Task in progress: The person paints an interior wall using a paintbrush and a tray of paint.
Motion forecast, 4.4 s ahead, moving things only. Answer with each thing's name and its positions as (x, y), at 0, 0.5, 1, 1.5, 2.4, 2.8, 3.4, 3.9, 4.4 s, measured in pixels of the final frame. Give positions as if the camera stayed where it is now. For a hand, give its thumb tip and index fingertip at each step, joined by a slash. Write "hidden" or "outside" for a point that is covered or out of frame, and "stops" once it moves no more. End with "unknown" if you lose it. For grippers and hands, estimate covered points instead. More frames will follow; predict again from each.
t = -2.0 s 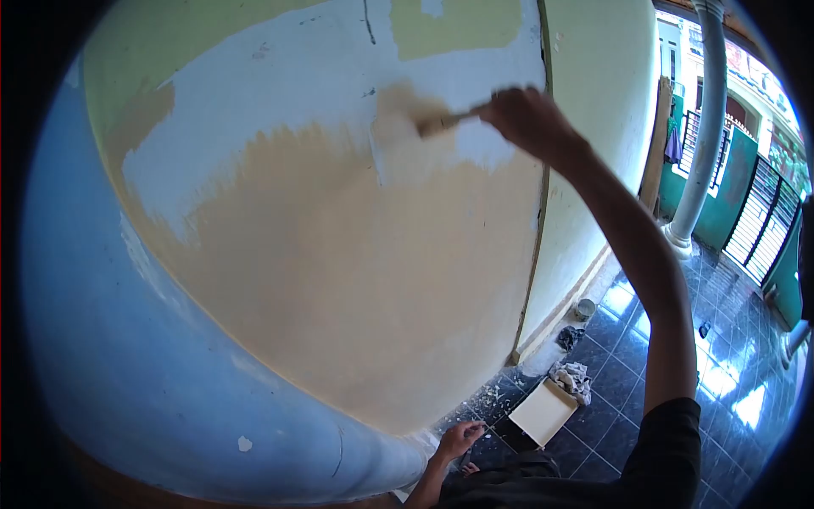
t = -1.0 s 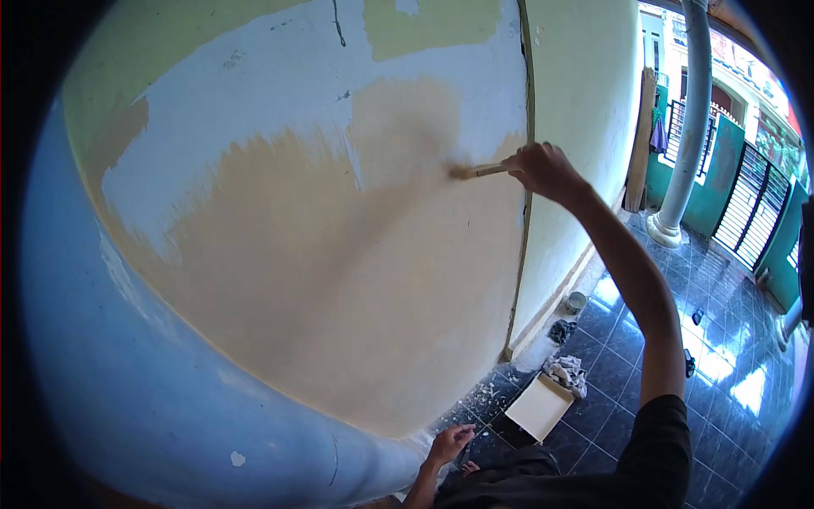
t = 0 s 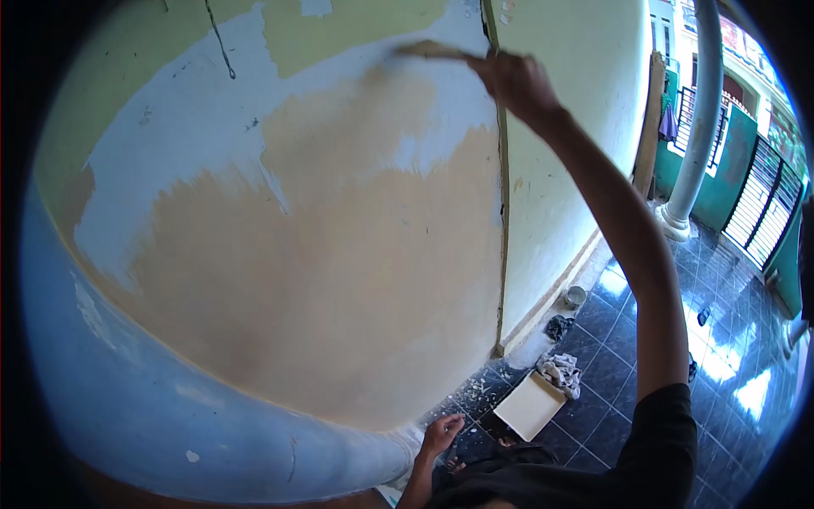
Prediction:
wide wooden paintbrush: (440, 52) (443, 25) (433, 132) (441, 205) (383, 93) (372, 155) (341, 166) (332, 211) (288, 239)
left hand: (463, 421)/(462, 415) (484, 414)/(481, 408) (476, 423)/(474, 418) (456, 433)/(456, 428) (441, 443)/(440, 437) (441, 442)/(440, 436) (441, 449)/(439, 442) (435, 449)/(434, 443) (429, 447)/(429, 440)
right hand: (477, 73)/(468, 60) (483, 35)/(483, 39) (463, 121)/(460, 124) (470, 198)/(468, 200) (437, 124)/(424, 114) (406, 139)/(395, 137) (373, 142)/(355, 142) (364, 193)/(366, 195) (313, 225)/(311, 221)

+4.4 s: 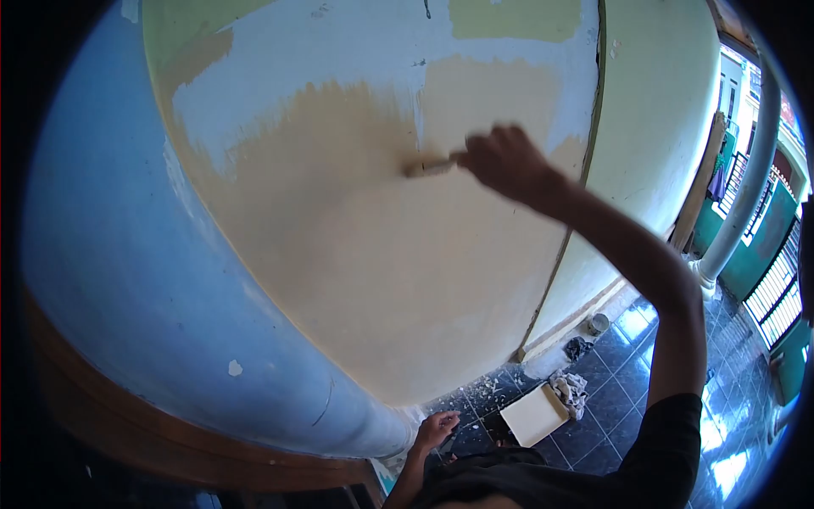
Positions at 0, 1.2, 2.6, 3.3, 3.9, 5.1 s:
wide wooden paintbrush: (435, 167) (413, 158) (369, 57) (401, 81) (453, 381) (388, 161)
left hand: (458, 419)/(458, 413) (451, 420)/(451, 415) (445, 423)/(445, 418) (445, 426)/(445, 420) (454, 427)/(459, 422) (425, 428)/(430, 422)
right hand: (465, 162)/(463, 158) (454, 148)/(449, 146) (414, 54)/(413, 48) (462, 114)/(430, 89) (477, 389)/(473, 394) (416, 201)/(400, 178)

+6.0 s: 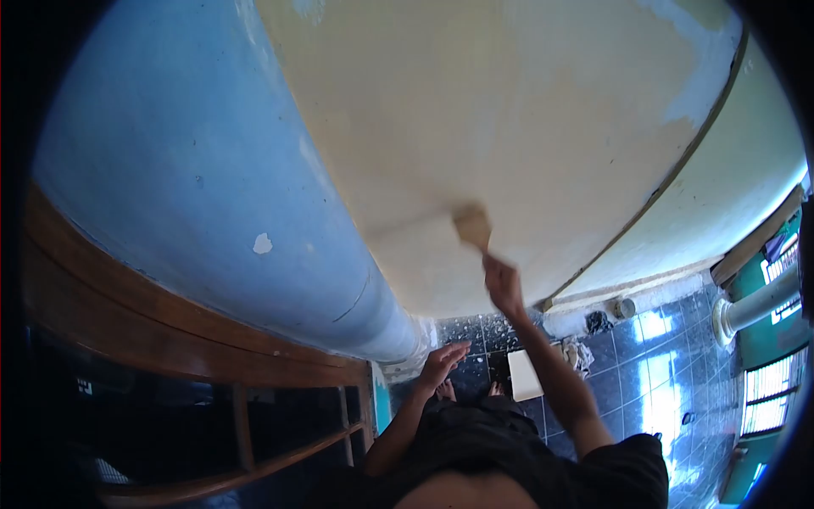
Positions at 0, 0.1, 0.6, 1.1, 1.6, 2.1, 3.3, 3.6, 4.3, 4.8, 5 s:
wide wooden paintbrush: (477, 234) (476, 282) (429, 231) (435, 283) (525, 78) (525, 337) (536, 390) (537, 390) (541, 395) stops
left hand: (462, 349)/(468, 344) (460, 352)/(466, 347) (461, 352)/(468, 350) (425, 363)/(432, 359) (454, 336)/(460, 334) (466, 362)/(469, 360) (475, 405)/(474, 403) stops
right hand: (486, 260)/(482, 251) (483, 302)/(482, 287) (440, 262)/(436, 249) (436, 293)/(441, 304) (537, 125)/(536, 91) (521, 351)/(520, 347) (537, 393)/(538, 397) (538, 394)/(539, 398) (541, 401)/(539, 405) stops

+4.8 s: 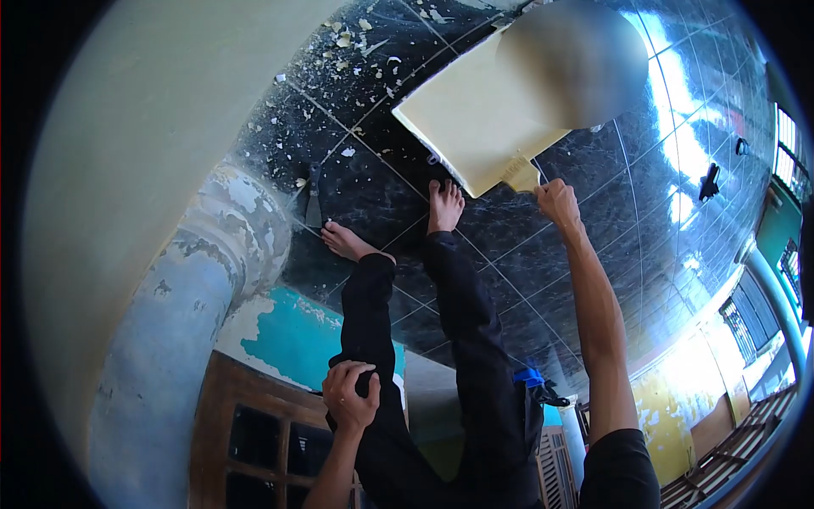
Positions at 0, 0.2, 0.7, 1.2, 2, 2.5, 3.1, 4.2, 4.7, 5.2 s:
wide wooden paintbrush: (524, 179) (534, 184) (527, 170) (534, 175) (545, 184) (627, 317) hidden hidden hidden hidden
left hand: (374, 375)/(370, 368) (373, 375)/(369, 369) (373, 374)/(368, 369) (372, 376)/(368, 370) (371, 375)/(367, 369) (396, 427)/(387, 414) unknown
right hand: (536, 187)/(542, 193) (546, 200)/(548, 203) (540, 181)/(540, 181) (550, 191)/(549, 187) (552, 209)/(548, 210) (623, 376)/(583, 387) unknown

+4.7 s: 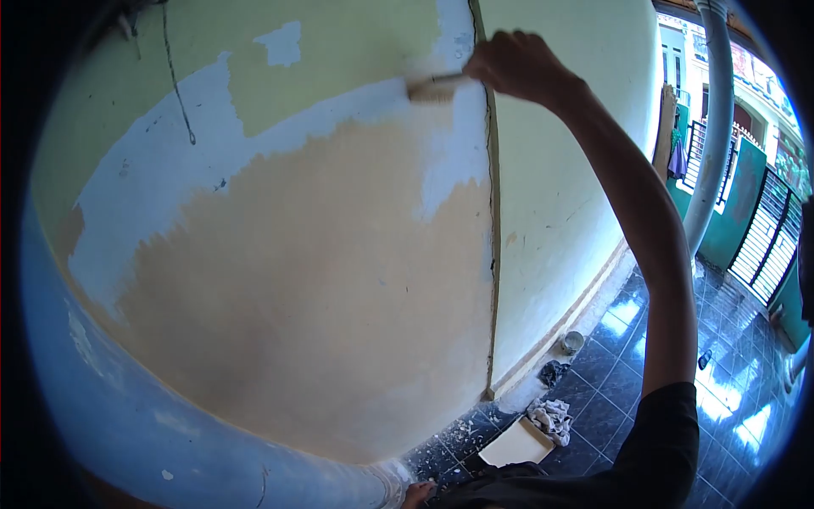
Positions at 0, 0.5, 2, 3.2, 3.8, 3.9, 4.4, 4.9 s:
wide wooden paintbrush: (441, 85) (451, 123) (487, 49) (488, 118) (441, 148) (447, 225) (438, 176) (426, 135)
right hand: (479, 71)/(478, 71) (485, 105)/(485, 104) (519, 68)/(513, 63) (515, 137)/(515, 137) (479, 174)/(473, 167) (478, 225)/(476, 222) (476, 197)/(465, 187) (468, 178)/(454, 165)

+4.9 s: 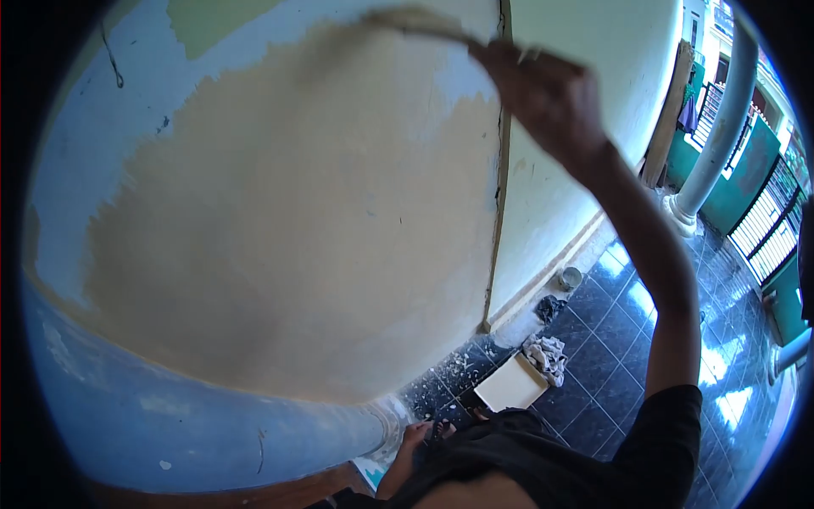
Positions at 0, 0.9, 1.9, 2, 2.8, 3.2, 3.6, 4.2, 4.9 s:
wide wooden paintbrush: (430, 28) (435, 146) (391, 235) (349, 150) (181, 103) (285, 235) (297, 288) (254, 286) (491, 400)
left hand: (429, 423)/(429, 424) (413, 434)/(413, 436) (406, 442)/(406, 444) (405, 440)/(406, 441) (405, 433)/(405, 434) (408, 438)/(407, 438) (407, 436)/(407, 436) (406, 442)/(406, 443) (420, 476)/(419, 475)
right hand: (486, 86)/(469, 67) (474, 151)/(471, 152) (422, 229)/(428, 230) (398, 138)/(392, 135) (257, 135)/(236, 131) (321, 222)/(315, 217) (328, 271)/(315, 265) (296, 306)/(276, 295) (504, 411)/(498, 413)

